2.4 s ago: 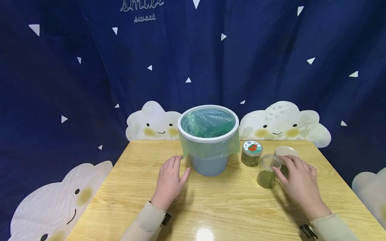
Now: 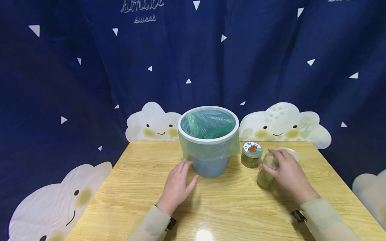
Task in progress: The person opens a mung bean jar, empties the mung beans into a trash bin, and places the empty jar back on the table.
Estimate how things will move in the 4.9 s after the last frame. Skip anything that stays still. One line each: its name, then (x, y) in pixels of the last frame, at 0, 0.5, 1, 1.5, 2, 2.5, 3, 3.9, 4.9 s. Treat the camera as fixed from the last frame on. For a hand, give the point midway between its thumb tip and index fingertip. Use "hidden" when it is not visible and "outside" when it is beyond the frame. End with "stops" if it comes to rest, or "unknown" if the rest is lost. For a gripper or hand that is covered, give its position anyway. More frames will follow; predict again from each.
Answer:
clear plastic jar of mung beans: (267, 173) (264, 174) (254, 178) (246, 184) (237, 188) (236, 189) (234, 187) (232, 189) (231, 192)
clear plastic jar lid: (271, 160) (269, 162) (259, 167) (250, 175) (245, 181) stops
left hand: (197, 169) (201, 170) (214, 176) (228, 184) (239, 189) (240, 192) (239, 189) (235, 192) (232, 195)
right hand: (267, 157) (261, 158) (251, 164) (241, 171) (237, 176) (235, 177) (232, 174) (237, 174) (236, 179)

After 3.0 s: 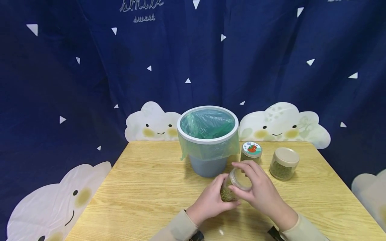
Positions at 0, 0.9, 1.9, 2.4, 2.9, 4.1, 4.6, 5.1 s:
left hand: (238, 189) (234, 192) (232, 195) (232, 195) (233, 195) (234, 196) (234, 196) (233, 193)

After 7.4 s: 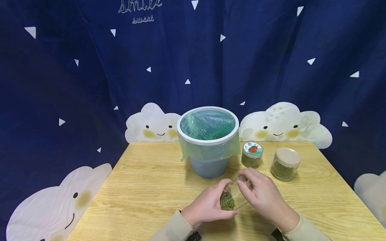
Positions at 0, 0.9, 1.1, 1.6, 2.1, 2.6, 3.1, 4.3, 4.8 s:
clear plastic jar of mung beans: (233, 195) (232, 195) (231, 195) (231, 196) (233, 192) (232, 189) (232, 193) (230, 196) (229, 202)
clear plastic jar lid: (244, 183) (243, 184) (242, 184) (242, 184) (242, 180) (243, 179) (242, 182) (241, 187) (242, 194)
left hand: (236, 197) (236, 198) (235, 197) (235, 198) (237, 194) (235, 190) (235, 194) (236, 198) (237, 205)
right hand: (239, 180) (237, 181) (238, 181) (237, 181) (238, 175) (236, 174) (237, 180) (236, 183) (236, 189)

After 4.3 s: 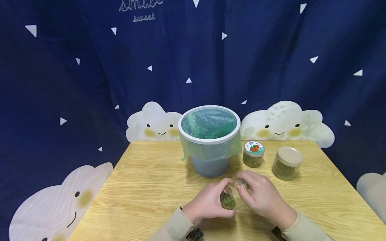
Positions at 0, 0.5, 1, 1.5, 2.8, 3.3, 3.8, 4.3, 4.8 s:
clear plastic jar of mung beans: (232, 195) (230, 202) (229, 201) (231, 188) (230, 197) (230, 191) (230, 189) (231, 191) (230, 193)
clear plastic jar lid: (243, 186) (243, 194) (242, 194) (243, 181) (243, 194) (241, 185) (242, 184) (242, 187) (242, 188)
left hand: (237, 197) (238, 204) (238, 203) (233, 190) (233, 200) (232, 194) (231, 191) (232, 193) (232, 195)
right hand: (238, 182) (238, 188) (235, 191) (237, 179) (237, 197) (240, 184) (242, 182) (241, 186) (242, 190)

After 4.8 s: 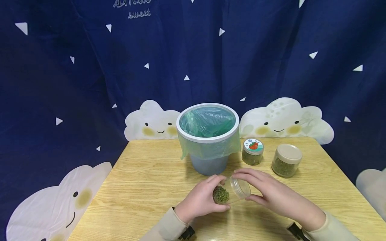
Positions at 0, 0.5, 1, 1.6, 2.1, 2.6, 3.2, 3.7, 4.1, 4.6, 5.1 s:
clear plastic jar lid: (241, 187) (241, 184) (241, 182) (241, 184) (240, 186) (240, 184) (242, 184) (242, 185) (242, 187) (249, 182) (258, 177)
right hand: (241, 188) (239, 184) (239, 180) (238, 181) (239, 187) (240, 184) (240, 183) (239, 184) (240, 189) (245, 181) (255, 176)

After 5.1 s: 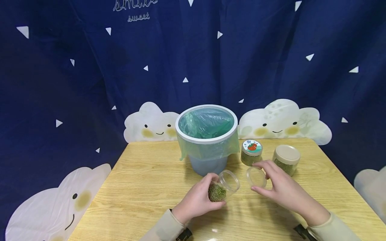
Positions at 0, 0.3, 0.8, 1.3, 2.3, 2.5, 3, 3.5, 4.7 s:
clear plastic jar of mung beans: (223, 187) (221, 187) (222, 187) (223, 188) (223, 189) (223, 189) (221, 189) (215, 187) (193, 164)
clear plastic jar lid: (256, 177) (261, 184) (265, 193) (267, 196) (269, 200) stops
left hand: (224, 190) (223, 190) (223, 191) (224, 191) (225, 192) (225, 192) (224, 193) (218, 190) (196, 166)
right hand: (254, 177) (257, 183) (261, 191) (263, 197) (265, 202) (265, 201) (265, 200) (264, 189) (260, 174)

